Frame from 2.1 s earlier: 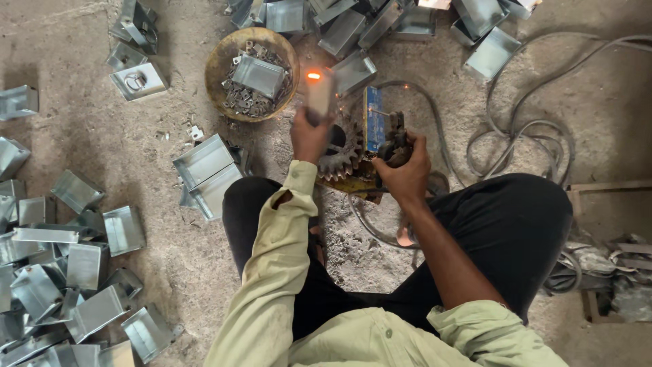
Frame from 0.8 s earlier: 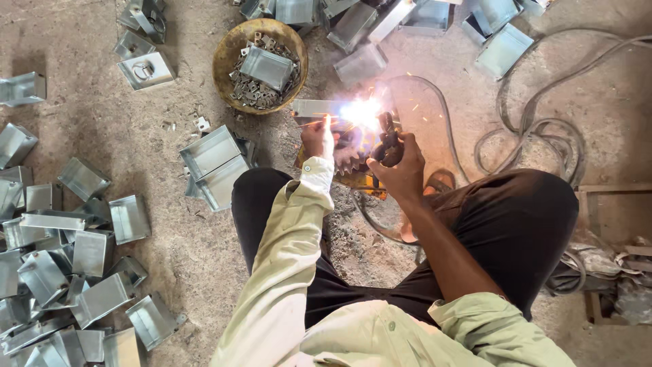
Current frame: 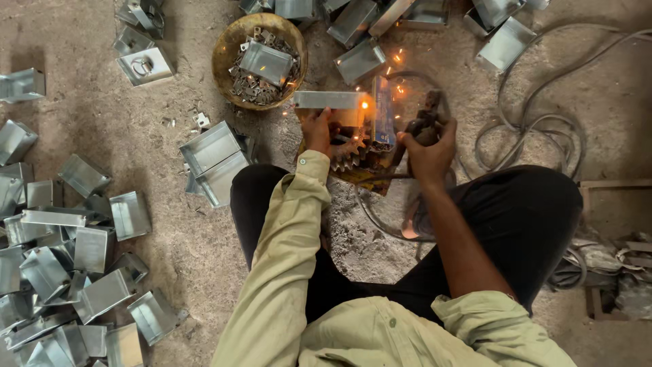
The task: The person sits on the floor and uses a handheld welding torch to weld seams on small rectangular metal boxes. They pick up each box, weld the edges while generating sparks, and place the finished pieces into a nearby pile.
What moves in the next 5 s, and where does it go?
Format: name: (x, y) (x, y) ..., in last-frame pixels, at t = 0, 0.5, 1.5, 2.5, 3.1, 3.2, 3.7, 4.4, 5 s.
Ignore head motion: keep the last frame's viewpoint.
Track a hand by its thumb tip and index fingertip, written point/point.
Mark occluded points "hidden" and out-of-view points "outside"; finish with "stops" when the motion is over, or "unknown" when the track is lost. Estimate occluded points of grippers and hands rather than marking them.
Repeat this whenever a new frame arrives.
welding electrode holder: (424, 124) (427, 130) (421, 120) (423, 143) (409, 130) stops
rectangular metal box: (224, 179) (224, 179) (224, 179) (245, 99) (358, 119) stops
left hand: (327, 109)/(329, 107) (345, 114)/(338, 117) (54, 143)/(55, 139) (233, 117)/(229, 106) (352, 110)/(353, 107) (350, 109)/(351, 103) (331, 88)/(333, 77) (324, 84)/(324, 73) (325, 84)/(325, 74)
right hand: (401, 133)/(432, 118) (406, 134)/(438, 121) (404, 126)/(429, 111) (419, 133)/(419, 136) (386, 150)/(419, 121) (385, 150)/(417, 119) (385, 151)/(414, 119) stops

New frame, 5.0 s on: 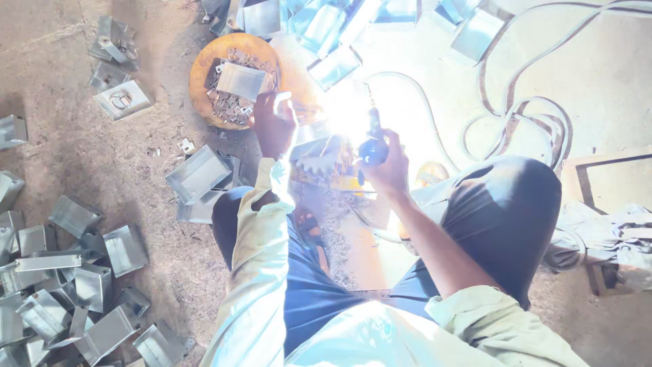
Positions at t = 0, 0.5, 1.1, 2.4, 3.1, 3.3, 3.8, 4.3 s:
welding electrode holder: (374, 143) (378, 141) (382, 138) (384, 133) (386, 134) (377, 138) (370, 146) (369, 144)
rectangular metal box: (316, 136) (321, 135) (327, 134) (322, 124) (305, 109) (309, 117) (313, 115) (312, 112)
left hand: (289, 105)/(287, 95) (286, 101)/(284, 91) (325, 130)/(313, 107) (295, 102)/(289, 89) (301, 113)/(298, 110) (308, 120)/(303, 121) (312, 119)/(309, 123) (312, 115)/(313, 121)
right hand: (357, 161)/(377, 130) (362, 157)/(382, 129) (362, 155)/(389, 127) (365, 152)/(391, 126) (364, 152)/(393, 126) (357, 160)/(386, 130) (354, 164)/(377, 136) (355, 166)/(376, 134)

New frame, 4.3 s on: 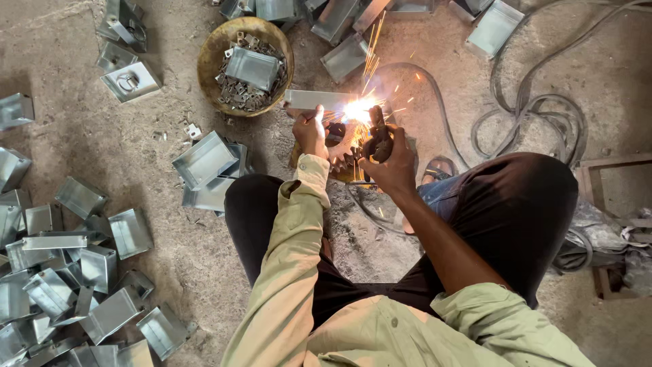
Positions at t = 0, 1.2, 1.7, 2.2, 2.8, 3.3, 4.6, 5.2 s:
rectangular metal box: (320, 103) (327, 116) (334, 127) (326, 132) stops
left hand: (320, 106)/(320, 112) (319, 121)/(326, 113) (315, 115)/(319, 96) (302, 110)/(296, 93) (294, 107)/(299, 99) (294, 108)/(300, 100) (288, 104)/(288, 86) (292, 102)/(293, 85)

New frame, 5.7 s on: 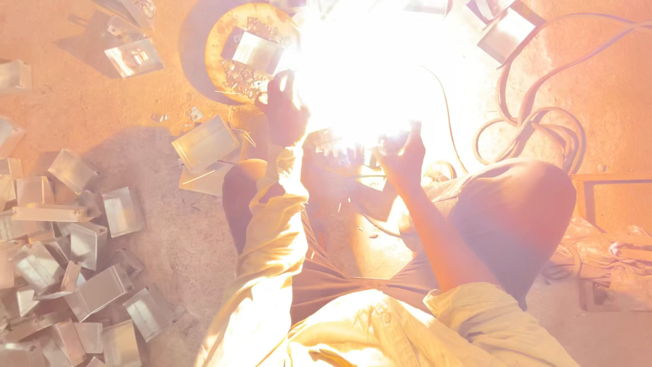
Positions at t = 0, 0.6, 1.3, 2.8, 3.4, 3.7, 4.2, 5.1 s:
welding electrode holder: (391, 138) (393, 126) (384, 132) (381, 125) (386, 124) (391, 124) (398, 127) (395, 134)
rectangular metal box: (337, 123) (340, 119) (320, 101) (316, 102) (320, 103) (316, 107) (66, 126) (38, 272)
left hand: (298, 89)/(296, 71) (341, 119)/(330, 110) (320, 105)/(311, 100) (326, 104)/(325, 109) (323, 105)/(324, 103) (319, 104)/(321, 107) (105, 152)/(96, 141) (199, 145)/(200, 128)

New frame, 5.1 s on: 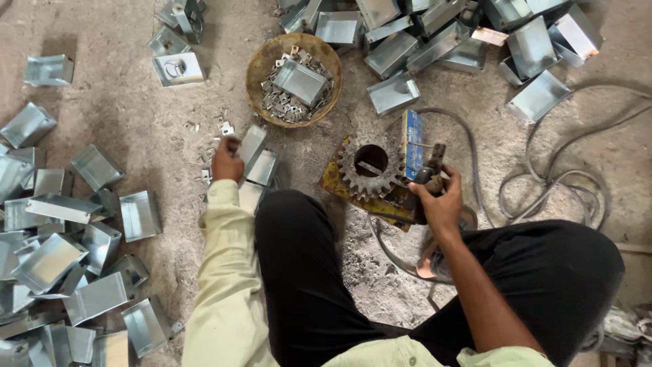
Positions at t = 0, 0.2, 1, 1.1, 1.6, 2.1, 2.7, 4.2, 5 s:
welding electrode holder: (431, 177) (432, 175) (428, 166) (426, 164) (425, 164) (423, 160) (427, 159) (430, 166) (412, 181)
rectangular metal box: (250, 151) (294, 114) (383, 141) (384, 141) (381, 147) (381, 147) (381, 147) (368, 125) (368, 136)
left hand: (235, 158)/(239, 142) (271, 131)/(280, 107) (366, 134)/(372, 119) (365, 131)/(370, 117) (352, 119)/(354, 109) (351, 114)/(352, 103) (351, 118)/(352, 105) (364, 126)/(356, 121) (359, 134)/(354, 139)
right hand: (413, 186)/(441, 167) (413, 183)/(440, 168) (405, 179)/(438, 159) (403, 176)/(438, 156) (402, 175)/(435, 152) (402, 173)/(431, 149) (405, 172)/(434, 152) (406, 177)/(442, 158) (392, 193)/(428, 174)

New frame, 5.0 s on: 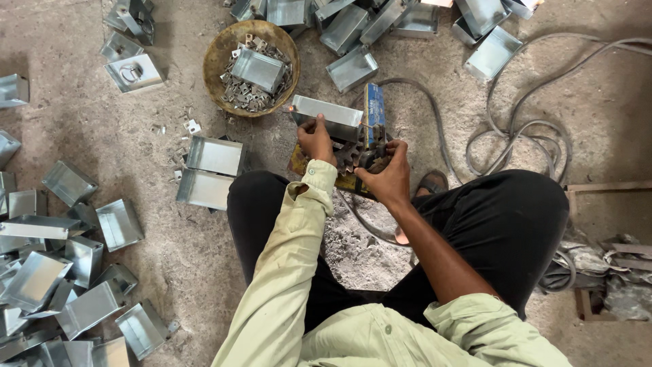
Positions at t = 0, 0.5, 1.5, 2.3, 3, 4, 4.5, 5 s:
welding electrode holder: (375, 155) (377, 151) (391, 141) (386, 141) (377, 140) (391, 133) (393, 133) (385, 135)
rectangular metal box: (327, 115) (326, 117) (323, 119) (341, 131) (327, 133) (327, 133) (340, 129) (328, 112)
left hand: (319, 115)/(316, 121) (302, 115)/(301, 123) (335, 143)/(333, 137) (329, 119)/(333, 102) (277, 101)/(276, 87) (288, 97)/(281, 82) (333, 144)/(327, 115) (325, 113)/(323, 112)
right hand: (357, 170)/(389, 146) (355, 170)/(381, 143) (369, 154)/(404, 135) (366, 157)/(393, 131) (359, 157)/(385, 131) (371, 147)/(402, 125) (372, 148)/(404, 125) (365, 152)/(396, 126)

